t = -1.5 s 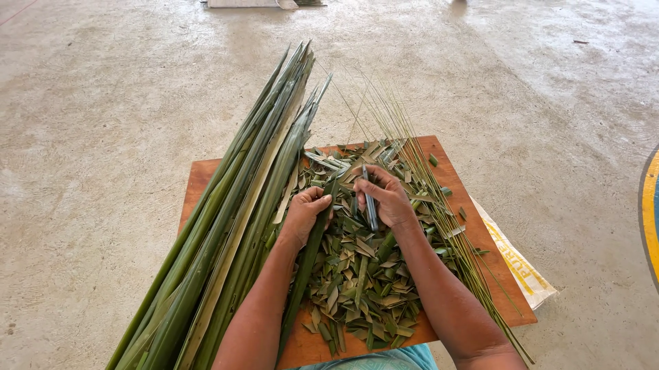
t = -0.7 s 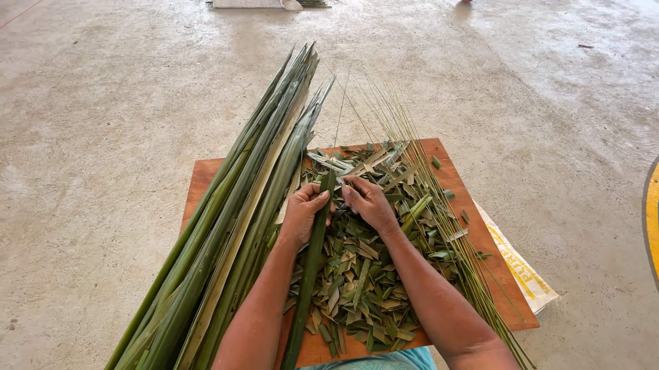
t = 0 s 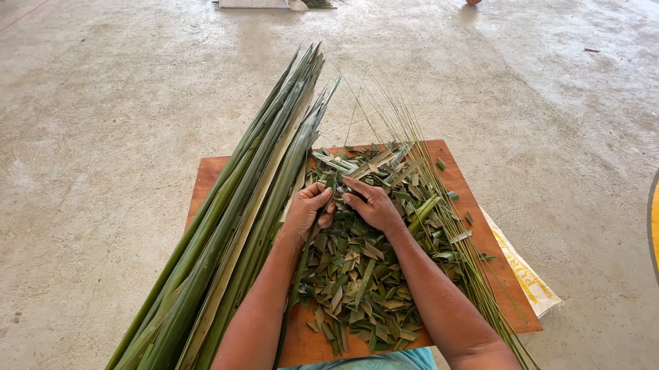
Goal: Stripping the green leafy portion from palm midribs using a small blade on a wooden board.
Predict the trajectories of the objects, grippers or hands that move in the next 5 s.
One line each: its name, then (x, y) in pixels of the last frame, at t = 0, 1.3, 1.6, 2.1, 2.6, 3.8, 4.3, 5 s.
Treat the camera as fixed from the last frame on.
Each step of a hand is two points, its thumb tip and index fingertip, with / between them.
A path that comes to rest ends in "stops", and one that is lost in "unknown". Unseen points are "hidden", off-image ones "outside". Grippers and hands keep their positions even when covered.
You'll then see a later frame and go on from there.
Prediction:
green palm leaflet with midrib: (305, 253) (321, 251) (313, 273) (315, 266) (314, 268) (310, 283) (321, 249) (319, 248)
small metal blade: (345, 192) (350, 191) (344, 196) (343, 197) (341, 195) (354, 190) (368, 211) (366, 208)
left hand: (329, 189)/(329, 194) (339, 198)/(343, 200) (329, 200)/(327, 188) (333, 195)/(330, 197) (331, 195)/(328, 189) (331, 201)/(329, 186) (333, 189)/(336, 198) (336, 192)/(338, 199)

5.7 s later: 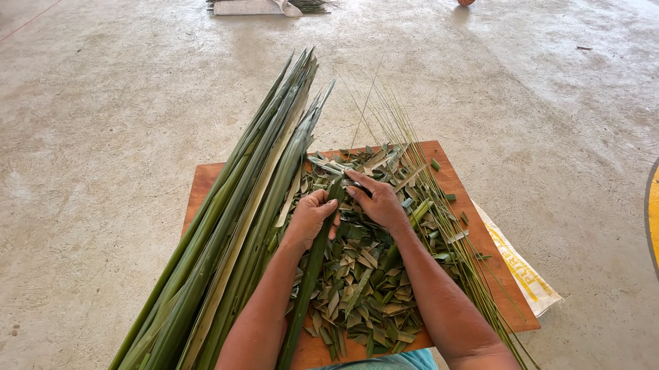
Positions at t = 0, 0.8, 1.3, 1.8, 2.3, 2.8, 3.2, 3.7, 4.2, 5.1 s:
green palm leaflet with midrib: (319, 248) (312, 273) (317, 264) (312, 275) (312, 274) (311, 281) (318, 248) (328, 244) (319, 246) (307, 289)
small metal blade: (358, 188) (340, 200) (343, 197) (344, 201) (347, 196) (365, 186) (374, 205) (373, 207) (362, 191) (359, 213)
left hand: (336, 199)/(336, 205) (330, 199)/(327, 197) (333, 196)/(332, 194) (331, 196)/(327, 194) (331, 196)/(328, 194) (336, 199)/(331, 202) (334, 194)/(336, 201) (338, 199)/(341, 203) (337, 198)/(336, 204) (330, 203)/(328, 198)
right hand: (347, 189)/(348, 170) (339, 202)/(341, 177) (342, 202)/(342, 178) (342, 204)/(343, 178) (341, 200)/(341, 179) (354, 186)/(355, 168) (363, 187)/(351, 180) (362, 187)/(349, 180) (351, 197)/(349, 178) (345, 200)/(345, 178)

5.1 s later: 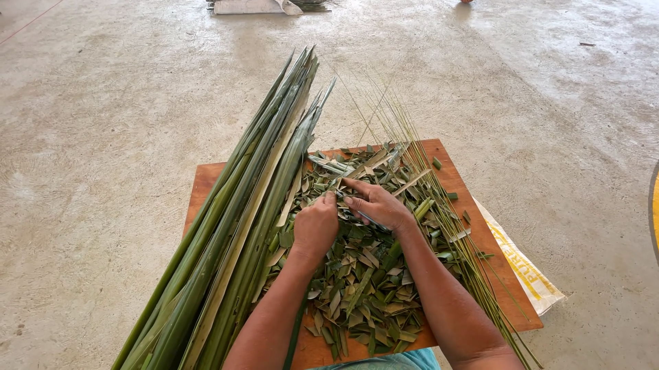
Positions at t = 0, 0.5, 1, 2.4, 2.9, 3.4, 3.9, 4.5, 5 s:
green palm leaflet with midrib: (307, 290) (318, 259) (318, 263) (334, 242) (320, 246) (327, 243) (328, 242) (336, 188) (314, 264)
small metal blade: (359, 213) (345, 199) (348, 197) (372, 209) (367, 203) (369, 183) (372, 207) (354, 210) (358, 192)
left hand: (330, 203)/(328, 198) (335, 197)/(334, 196) (335, 199)/(333, 194) (340, 199)/(340, 200) (337, 196)/(338, 200) (339, 201)/(341, 204) (344, 205)/(346, 203) (331, 207)/(327, 192) (337, 198)/(338, 194)
right hand: (344, 200)/(344, 178) (345, 203)/(344, 177) (345, 202)/(346, 177) (360, 189)/(350, 177) (356, 193)/(348, 177) (360, 186)/(356, 170) (362, 187)/(350, 174) (342, 200)/(345, 178) (349, 199)/(349, 177)

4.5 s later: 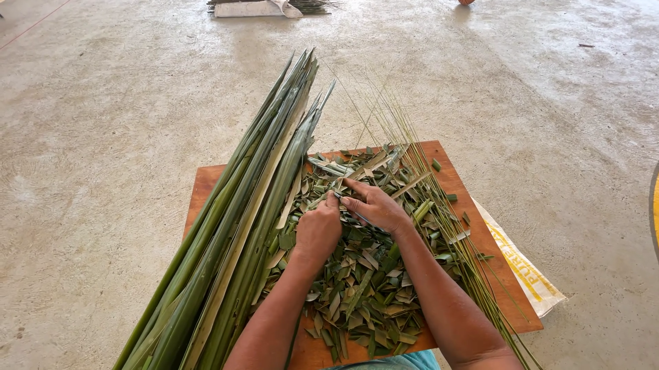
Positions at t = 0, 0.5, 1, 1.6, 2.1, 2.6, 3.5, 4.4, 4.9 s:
green palm leaflet with midrib: (336, 188) (314, 264) (338, 185) (323, 240) (330, 239) (321, 240) (320, 251) (314, 266) (335, 191)
small metal blade: (353, 211) (357, 192) (357, 191) (371, 208) (367, 212) (360, 193) (365, 214) (345, 202) (353, 194)
left hand: (331, 208)/(327, 193) (337, 198)/(338, 195) (329, 204)/(328, 189) (334, 196)/(336, 205) (336, 196)/(339, 202) (335, 198)/(335, 203) (338, 203)/(340, 206) (332, 201)/(332, 195) (333, 200)/(330, 199)
right hand: (342, 201)/(345, 178) (349, 199)/(348, 177) (346, 197)/(347, 176) (358, 189)/(346, 178) (354, 193)/(344, 182) (349, 196)/(349, 180) (351, 198)/(342, 187) (341, 207)/(345, 182) (343, 200)/(344, 179)

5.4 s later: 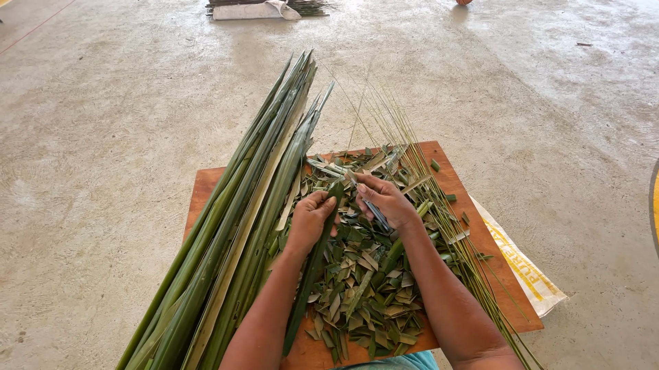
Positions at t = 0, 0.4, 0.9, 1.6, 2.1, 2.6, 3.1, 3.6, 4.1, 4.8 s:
green palm leaflet with midrib: (323, 238) (327, 234) (324, 231) (320, 234) (320, 237) (325, 245) (336, 188) stops
small metal blade: (371, 207) (362, 189) (378, 199) (358, 214) (355, 192) (361, 213) (358, 214) (350, 198) (354, 195) (366, 185)
left hand: (334, 198)/(339, 203) (338, 202)/(339, 208) (332, 204)/(333, 207) (331, 198)/(334, 202) (333, 200)/(336, 206) (337, 203)/(339, 202) (328, 207)/(327, 195) (332, 201)/(333, 198) (328, 203)/(326, 191) (334, 200)/(330, 196)
right hand: (359, 187)/(348, 176) (350, 195)/(350, 170) (371, 174)/(366, 157) (344, 200)/(339, 187) (345, 195)/(344, 174) (347, 197)/(341, 185) (342, 200)/(343, 181) (344, 204)/(348, 180) (346, 202)/(347, 180) (355, 187)/(355, 169)

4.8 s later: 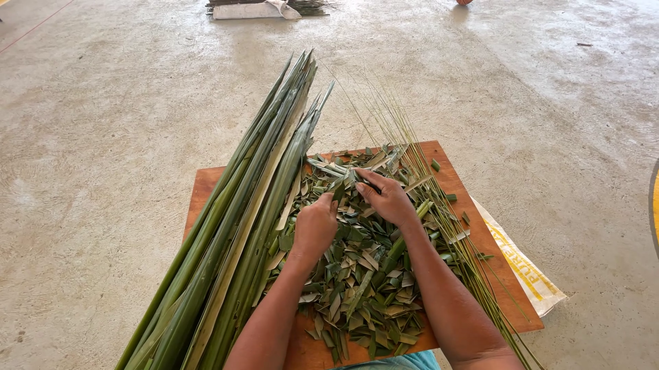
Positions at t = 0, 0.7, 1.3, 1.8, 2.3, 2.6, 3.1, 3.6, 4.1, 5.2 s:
green palm leaflet with midrib: (338, 190) (329, 225) (329, 226) (331, 226) (336, 194) (335, 187) (335, 189) (339, 189) (331, 220) (331, 222)
small metal blade: (368, 184) (365, 213) (357, 191) (366, 184) (367, 210) (358, 214) (349, 194) (362, 186) (366, 214) (362, 186)
left hand: (335, 199)/(331, 195) (334, 195)/(337, 203) (335, 197)/(337, 205) (339, 205)/(342, 205) (335, 201)/(338, 197) (330, 205)/(326, 191) (332, 197)/(331, 193) (336, 201)/(332, 194) (333, 195)/(338, 201) (338, 202)/(340, 207)
right hand: (356, 186)/(356, 169) (348, 196)/(339, 184) (346, 197)/(344, 174) (356, 186)/(354, 168) (352, 194)/(344, 181) (342, 201)/(341, 181) (345, 201)/(343, 181) (352, 189)/(353, 170) (353, 197)/(341, 187) (352, 191)/(352, 174)

